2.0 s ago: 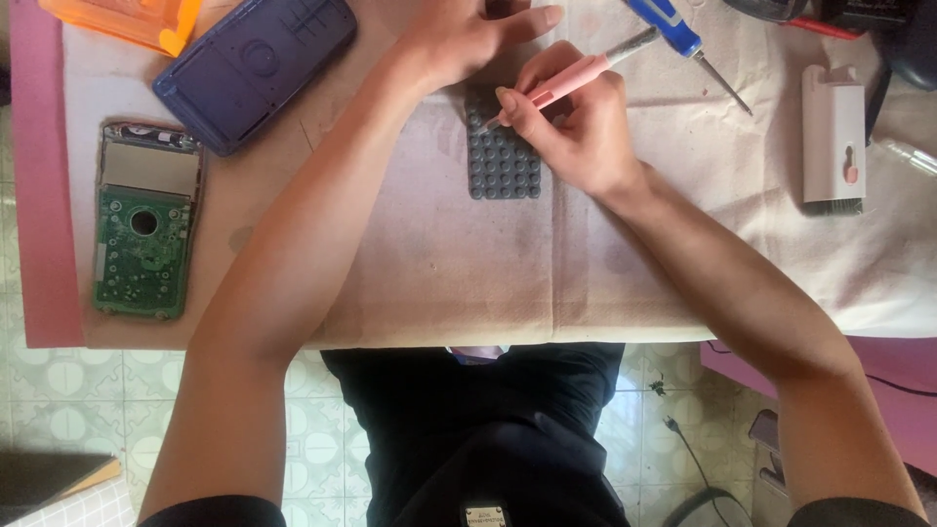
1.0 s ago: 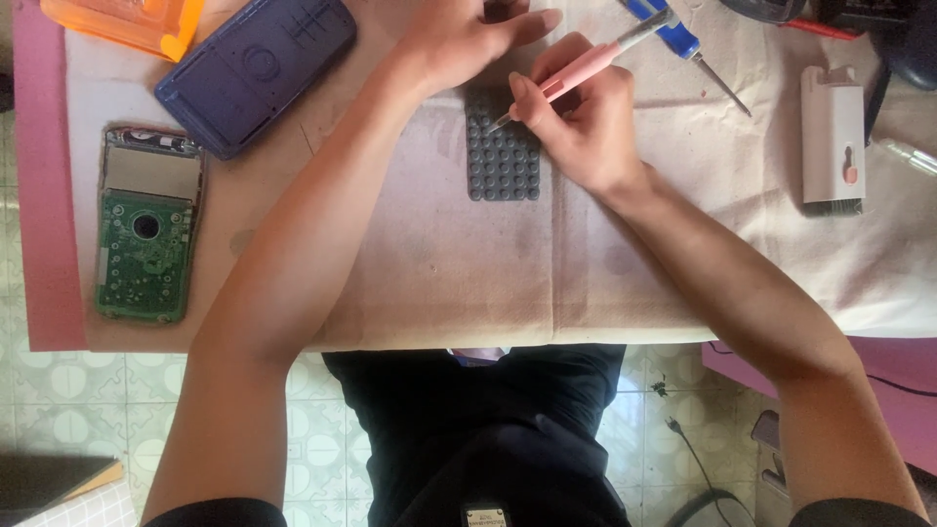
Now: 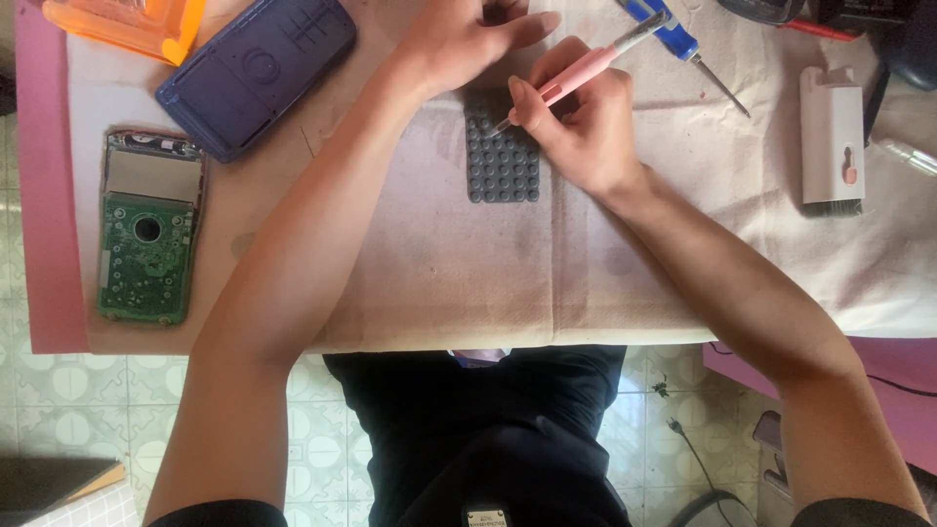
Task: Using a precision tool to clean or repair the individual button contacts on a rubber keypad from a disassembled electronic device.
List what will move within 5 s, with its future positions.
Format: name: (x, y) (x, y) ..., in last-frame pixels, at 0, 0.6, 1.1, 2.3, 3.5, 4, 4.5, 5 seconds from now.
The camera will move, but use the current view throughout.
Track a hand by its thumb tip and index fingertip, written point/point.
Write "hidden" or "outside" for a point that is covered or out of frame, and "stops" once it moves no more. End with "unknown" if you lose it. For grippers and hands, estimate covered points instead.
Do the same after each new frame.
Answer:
right hand: (514, 83)/(518, 115) (514, 83)/(518, 112) (516, 81)/(523, 113) (519, 83)/(519, 115) (527, 75)/(532, 110) stops

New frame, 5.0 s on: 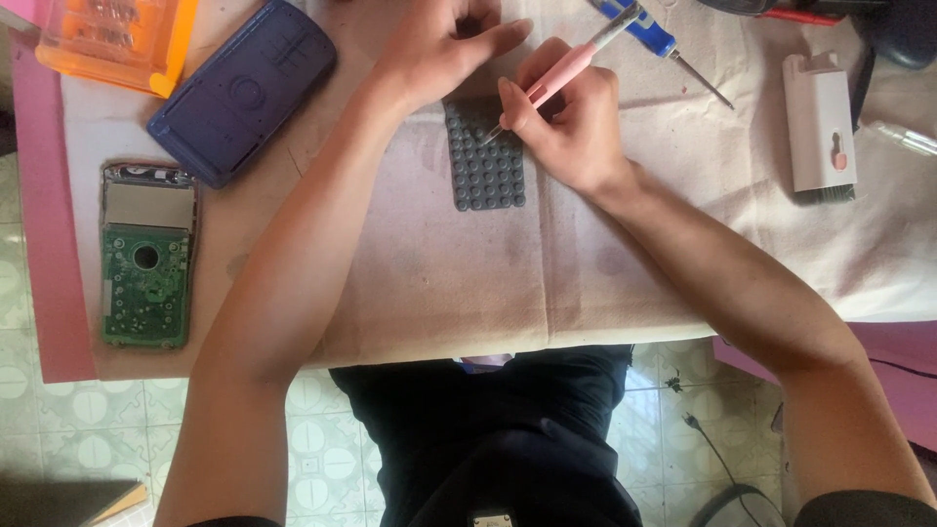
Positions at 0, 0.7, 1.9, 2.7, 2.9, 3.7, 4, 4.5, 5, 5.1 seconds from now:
pink pen-shaped cleaning tool: (561, 73) (562, 74) (563, 112) (554, 147) (550, 149) (567, 131) (566, 119) (578, 97) stops
dark gray rubber keypad: (485, 145) (484, 145) (492, 175) (498, 203) (492, 203) (498, 189) (496, 180) (499, 163) stops
left hand: (525, 28)/(476, 49) (527, 25)/(472, 48) (538, 63)/(475, 89) (548, 130)/(509, 146) (537, 143)/(512, 150) (526, 149)/(512, 136) (525, 132)/(510, 131) (531, 113)/(507, 117) (531, 114)/(502, 123) (531, 114)/(501, 123)
right hand: (502, 82)/(510, 120) (501, 79)/(510, 119) (510, 116)/(519, 145) (508, 150)/(523, 158) (503, 153)/(521, 159) (514, 132)/(526, 140) (515, 126)/(521, 148) (521, 103)/(525, 134) stops

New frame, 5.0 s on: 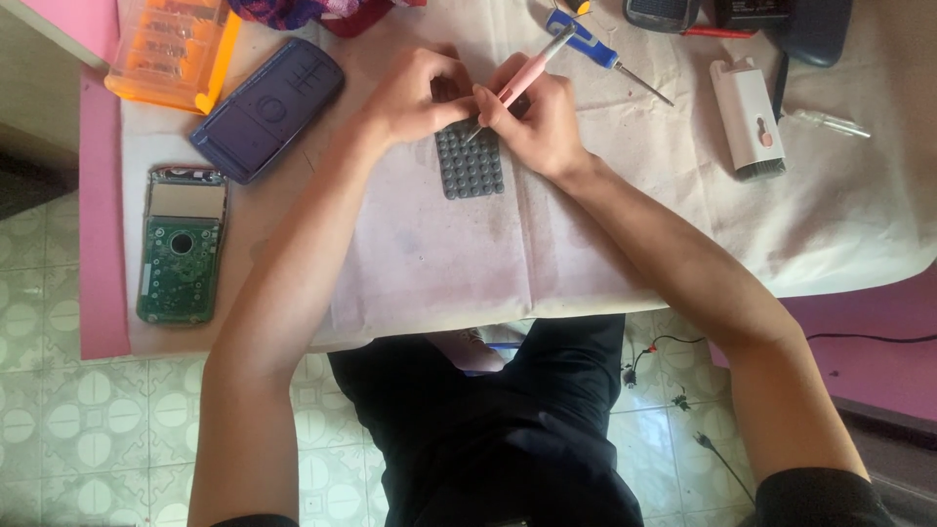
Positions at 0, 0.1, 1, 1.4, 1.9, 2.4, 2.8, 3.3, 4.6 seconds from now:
pink pen-shaped cleaning tool: (520, 83) (518, 85) (518, 84) (522, 78) (533, 70) (534, 71) (531, 63) (526, 70) (523, 72)
right hand: (475, 88)/(486, 115) (475, 91)/(484, 118) (473, 90)/(483, 118) (477, 86)/(486, 113) (496, 71)/(502, 92) (493, 72)/(503, 94) (490, 68)/(498, 88) (484, 76)/(495, 98) (483, 79)/(496, 95)

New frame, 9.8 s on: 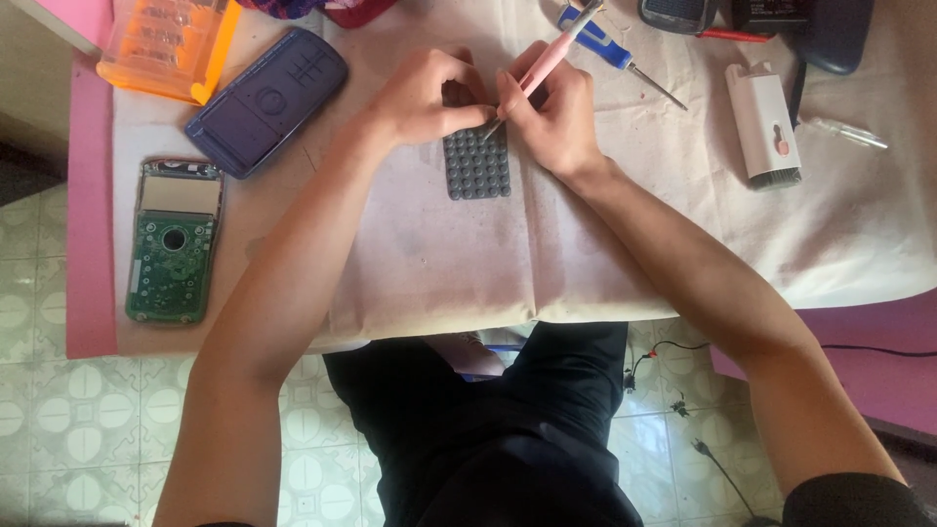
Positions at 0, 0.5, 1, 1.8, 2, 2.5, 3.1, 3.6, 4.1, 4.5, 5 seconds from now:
right hand: (500, 74)/(509, 96) (499, 72)/(509, 93) (495, 76)/(505, 95) (510, 71)/(516, 90) (508, 69)/(515, 90) (507, 71)/(514, 93) (510, 67)/(517, 88) (508, 69)/(515, 91) (508, 72)/(515, 93) (514, 67)/(517, 88) (517, 65)/(524, 87)

